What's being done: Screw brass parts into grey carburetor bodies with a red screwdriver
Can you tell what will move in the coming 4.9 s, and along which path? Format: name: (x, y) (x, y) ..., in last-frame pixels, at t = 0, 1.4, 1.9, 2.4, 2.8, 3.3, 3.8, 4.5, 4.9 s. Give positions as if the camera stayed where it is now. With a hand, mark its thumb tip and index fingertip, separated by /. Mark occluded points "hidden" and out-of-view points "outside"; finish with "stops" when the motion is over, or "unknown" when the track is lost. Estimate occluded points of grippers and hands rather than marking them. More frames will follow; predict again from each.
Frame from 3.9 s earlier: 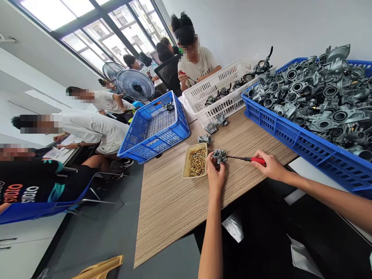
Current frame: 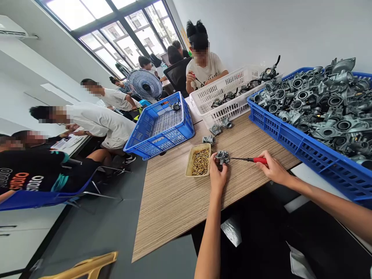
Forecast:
red-handled screwdriver: (253, 160) (253, 161) (251, 160) (251, 159) (251, 159) (250, 162) (257, 150) (250, 150) (250, 150)
right hand: (257, 162)/(260, 161) (256, 162)/(259, 162) (256, 163)/(258, 160) (256, 160)/(260, 161) (255, 159)/(259, 162) (254, 162)/(257, 161) (259, 150)/(265, 153) (227, 158)/(230, 158) (227, 157)/(229, 158)

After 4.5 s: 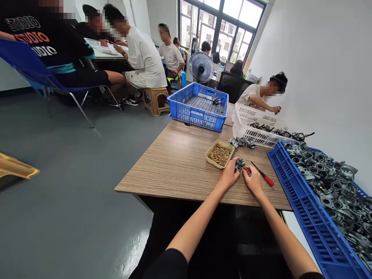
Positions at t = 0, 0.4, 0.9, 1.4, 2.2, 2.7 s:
grey carburetor body: (239, 164) (239, 164) (241, 164) (242, 166) outside hidden
left hand: (237, 170)/(240, 158) (237, 170)/(240, 158) (239, 173)/(240, 158) (239, 174)/(239, 158) (239, 175)/(240, 164) (238, 177)/(238, 166)
right hand: (243, 169)/(243, 171) (243, 169)/(243, 171) (242, 163)/(245, 159) (242, 162)/(243, 161) outside unknown

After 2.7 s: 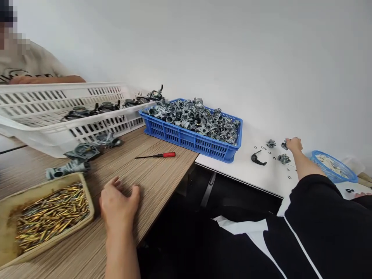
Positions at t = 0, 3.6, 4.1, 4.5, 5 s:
left hand: (136, 185)/(120, 177) (132, 190)/(122, 177) (133, 190)/(121, 178) (133, 190)/(121, 178) (128, 189)/(115, 180)

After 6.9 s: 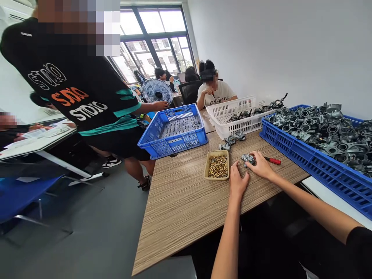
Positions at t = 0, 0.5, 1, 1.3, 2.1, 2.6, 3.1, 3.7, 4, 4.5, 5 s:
small brass part: hidden hidden hidden hidden hidden hidden hidden (214, 157) (246, 160) (245, 159) hidden
left hand: (246, 173)/(240, 161) (246, 180)/(242, 168) (210, 171)/(212, 168) (210, 170)/(213, 169) (211, 172)/(212, 171) (207, 167)/(208, 166) (208, 167)/(210, 168) (218, 162)/(218, 163) (245, 163)/(246, 162) (245, 163)/(247, 162) (251, 167)/(253, 166)
right hand: (247, 162)/(250, 155) (252, 163)/(252, 154) (262, 163)/(262, 159) (263, 162)/(261, 160) (263, 162)/(261, 160) (263, 162)/(261, 161) (263, 162)/(261, 160) (263, 163)/(261, 160) (263, 163)/(261, 160) (263, 163)/(262, 161) (269, 157)/(268, 154)

